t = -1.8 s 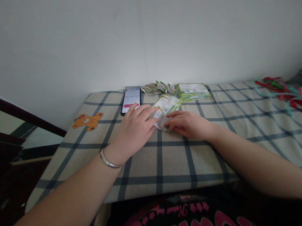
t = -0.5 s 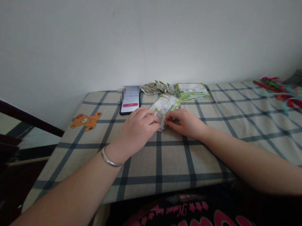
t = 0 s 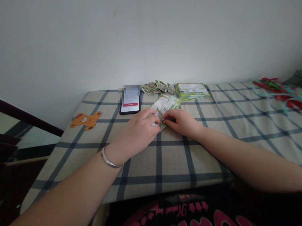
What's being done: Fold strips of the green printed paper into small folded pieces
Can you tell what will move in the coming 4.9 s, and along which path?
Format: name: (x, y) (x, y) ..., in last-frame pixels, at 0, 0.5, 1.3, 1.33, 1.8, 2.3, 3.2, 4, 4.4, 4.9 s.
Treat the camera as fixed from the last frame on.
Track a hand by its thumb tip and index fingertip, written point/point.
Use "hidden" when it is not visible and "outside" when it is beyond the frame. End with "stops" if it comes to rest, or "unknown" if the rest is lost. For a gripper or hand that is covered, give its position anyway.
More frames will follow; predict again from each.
left hand: (159, 130)/(159, 132) (158, 132)/(160, 133) (159, 133)/(162, 132) (159, 133)/(162, 132) (161, 135)/(165, 130) (161, 135)/(164, 130) (162, 138)/(163, 129) (161, 139)/(163, 130) (159, 134)/(163, 132) (156, 134)/(164, 131)
right hand: (165, 121)/(164, 122) (165, 120)/(164, 122) (166, 125)/(166, 123) (167, 126)/(166, 124) (169, 123)/(166, 123) (168, 123)/(164, 123) (169, 129)/(169, 130) (171, 128)/(171, 131) (174, 126)/(175, 130) (177, 122)/(178, 126)

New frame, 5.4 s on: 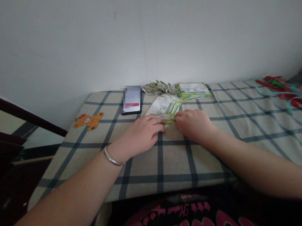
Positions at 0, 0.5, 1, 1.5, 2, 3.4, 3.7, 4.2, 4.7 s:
left hand: (156, 133)/(164, 132) (157, 132)/(164, 133) (160, 130)/(163, 133) (160, 130)/(160, 130) (160, 132)/(159, 131) (152, 125)/(156, 125) (154, 125)/(156, 125) (156, 120)/(157, 117) (152, 119)/(151, 116)
right hand: (180, 120)/(181, 123) (178, 120)/(179, 122) (175, 118)/(175, 118) (171, 122)/(171, 122) (167, 128)/(167, 127) (174, 121)/(170, 121) (174, 119)/(172, 118) (172, 120)/(170, 116) (171, 123)/(167, 110)

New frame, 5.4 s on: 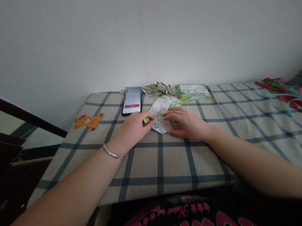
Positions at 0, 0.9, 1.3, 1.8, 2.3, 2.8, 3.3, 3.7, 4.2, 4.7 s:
left hand: (154, 122)/(154, 121) (157, 127)/(158, 120) (158, 129)/(159, 128) (157, 129)/(159, 127) (158, 130)/(162, 127) (159, 130)/(160, 130) (157, 131)/(160, 129) (159, 130)/(160, 131) (159, 133)/(162, 134) (159, 133)/(163, 135)
right hand: (169, 133)/(164, 121) (168, 131)/(162, 128) (167, 130)/(164, 129) (169, 130)/(165, 119) (168, 129)/(164, 123) (166, 130)/(168, 131) (172, 130)/(164, 124) (171, 127)/(170, 129) (170, 128)/(171, 128) (168, 124)/(168, 125)

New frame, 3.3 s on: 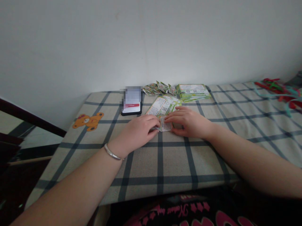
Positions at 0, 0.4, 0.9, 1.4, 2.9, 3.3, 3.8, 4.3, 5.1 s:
left hand: (157, 130)/(160, 128) (159, 130)/(160, 131) (160, 133)/(162, 134) (159, 133)/(163, 134) (160, 134)/(163, 131) stops
right hand: (173, 129)/(165, 124) (171, 127)/(170, 128) (170, 128)/(171, 128) (169, 124)/(168, 124) (165, 121)/(163, 122) (165, 121)/(164, 122) (166, 121)/(167, 121) (168, 126)/(166, 125) (168, 126)/(165, 125)

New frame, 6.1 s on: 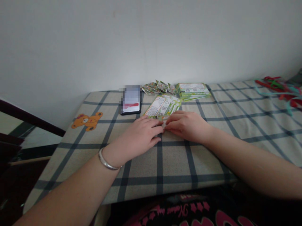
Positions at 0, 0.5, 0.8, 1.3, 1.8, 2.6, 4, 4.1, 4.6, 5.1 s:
right hand: (169, 130)/(166, 131) (169, 131)/(166, 132) (169, 131)/(166, 132) (170, 130)/(166, 131) (172, 127)/(170, 129) (175, 124)/(174, 126) (170, 124)/(168, 119) (170, 124)/(167, 117) stops

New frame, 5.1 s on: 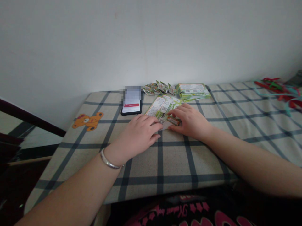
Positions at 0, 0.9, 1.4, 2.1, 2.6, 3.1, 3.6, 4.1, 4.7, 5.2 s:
partly folded green printed paper: (165, 124) (163, 131) (162, 130) (160, 128) (160, 128) (161, 130) (159, 130) (161, 129) stops
left hand: (158, 136)/(162, 130) (158, 132)/(155, 126) (162, 138)/(160, 125) (156, 130)/(158, 126) (156, 130)/(159, 126) (158, 132)/(162, 128) (160, 136)/(160, 128) (160, 134)/(160, 131) (159, 131)/(157, 132) (159, 129)/(157, 130)
right hand: (170, 126)/(169, 117) (171, 130)/(165, 124) (170, 130)/(165, 126) (169, 130)/(164, 124) (168, 130)/(165, 126) (167, 133)/(165, 129) (165, 133)/(165, 131) (166, 131)/(169, 131) (165, 131)/(167, 129) (166, 128)/(170, 130)

